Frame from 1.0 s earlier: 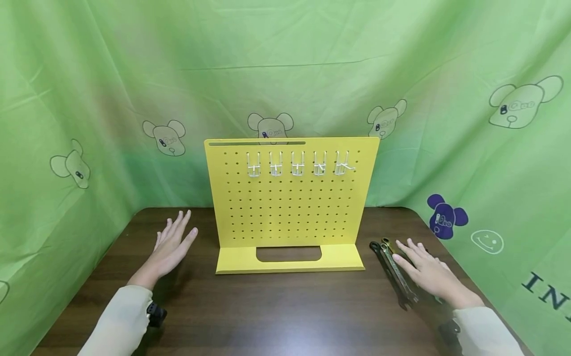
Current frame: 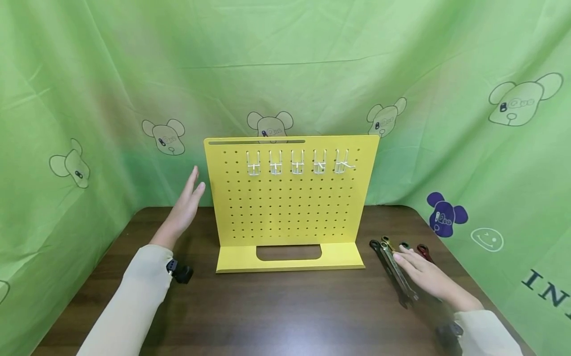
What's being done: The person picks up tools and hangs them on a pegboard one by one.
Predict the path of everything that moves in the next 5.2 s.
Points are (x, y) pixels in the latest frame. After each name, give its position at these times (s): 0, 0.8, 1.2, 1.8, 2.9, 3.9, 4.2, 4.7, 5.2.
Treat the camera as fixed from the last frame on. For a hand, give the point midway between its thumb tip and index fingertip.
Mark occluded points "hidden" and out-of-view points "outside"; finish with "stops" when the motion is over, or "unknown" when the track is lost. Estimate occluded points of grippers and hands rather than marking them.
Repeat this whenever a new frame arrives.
black combination wrench: (389, 273) (389, 273) (389, 273) (389, 273) (389, 274) (391, 273) (393, 271) (391, 267) (379, 258)
left hand: (215, 172) (220, 142) (226, 136) stops
right hand: (411, 252) (409, 255) (405, 261) (401, 265) (404, 270) (402, 269) (403, 267) (399, 261) (388, 253)

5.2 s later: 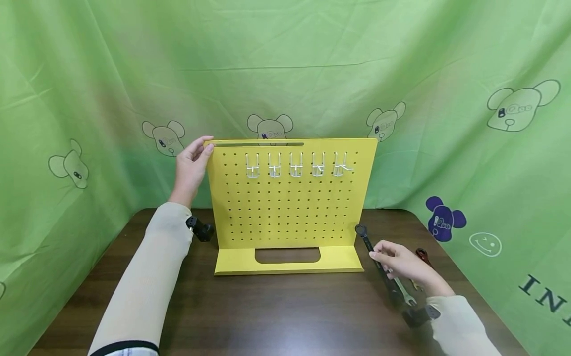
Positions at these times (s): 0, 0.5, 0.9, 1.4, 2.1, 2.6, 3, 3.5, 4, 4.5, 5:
black combination wrench: (377, 261) (353, 246) (329, 237) (300, 223) (269, 207) (263, 205) (262, 204) (257, 201) stops
right hand: (386, 255) (363, 242) (340, 233) (311, 220) (280, 203) (276, 200) (273, 200) (271, 198) (275, 196) (286, 208) (313, 223)

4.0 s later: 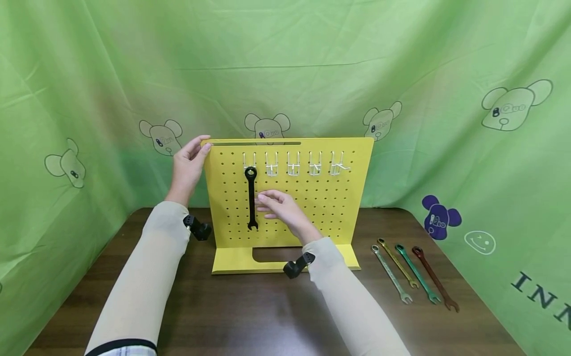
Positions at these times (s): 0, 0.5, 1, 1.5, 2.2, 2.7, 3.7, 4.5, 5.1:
right hand: (273, 196) (283, 207) (310, 222) (343, 236) (392, 252) (404, 261) (401, 269) (401, 266) (401, 263)

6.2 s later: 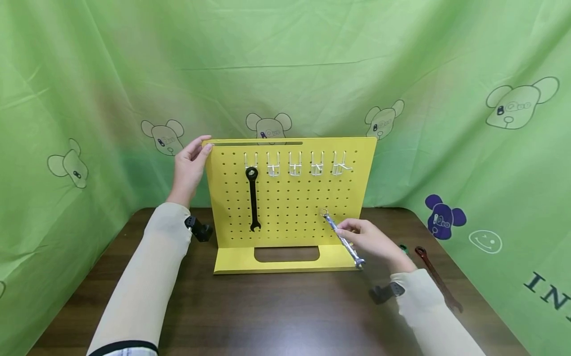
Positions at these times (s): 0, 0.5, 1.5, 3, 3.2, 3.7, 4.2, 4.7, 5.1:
silver combination wrench: (342, 237) (309, 221) (284, 200) (273, 195) stops
right hand: (352, 233) (320, 216) (295, 195) (293, 195) (294, 199) (307, 206) (331, 218) (365, 230) (395, 242)

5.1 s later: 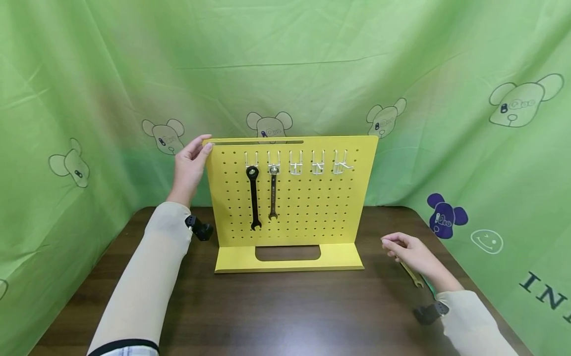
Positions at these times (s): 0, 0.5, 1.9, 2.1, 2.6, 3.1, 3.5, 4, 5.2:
gold combination wrench: (401, 262) (401, 262) (404, 261) (404, 262) (404, 261) (405, 258) (406, 249) (392, 238) (319, 203)
right hand: (397, 242) (417, 252) (413, 259) (413, 260) (413, 259) (415, 254) (413, 246) (401, 235) (331, 200)

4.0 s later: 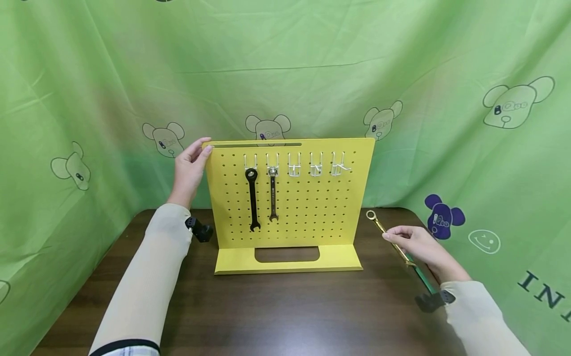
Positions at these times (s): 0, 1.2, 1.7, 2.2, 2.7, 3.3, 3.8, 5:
gold combination wrench: (390, 238) (318, 204) (306, 198) (300, 197) (295, 194) stops
right hand: (399, 235) (329, 201) (317, 195) (313, 195) (309, 192) (315, 198) (330, 211) (411, 246)

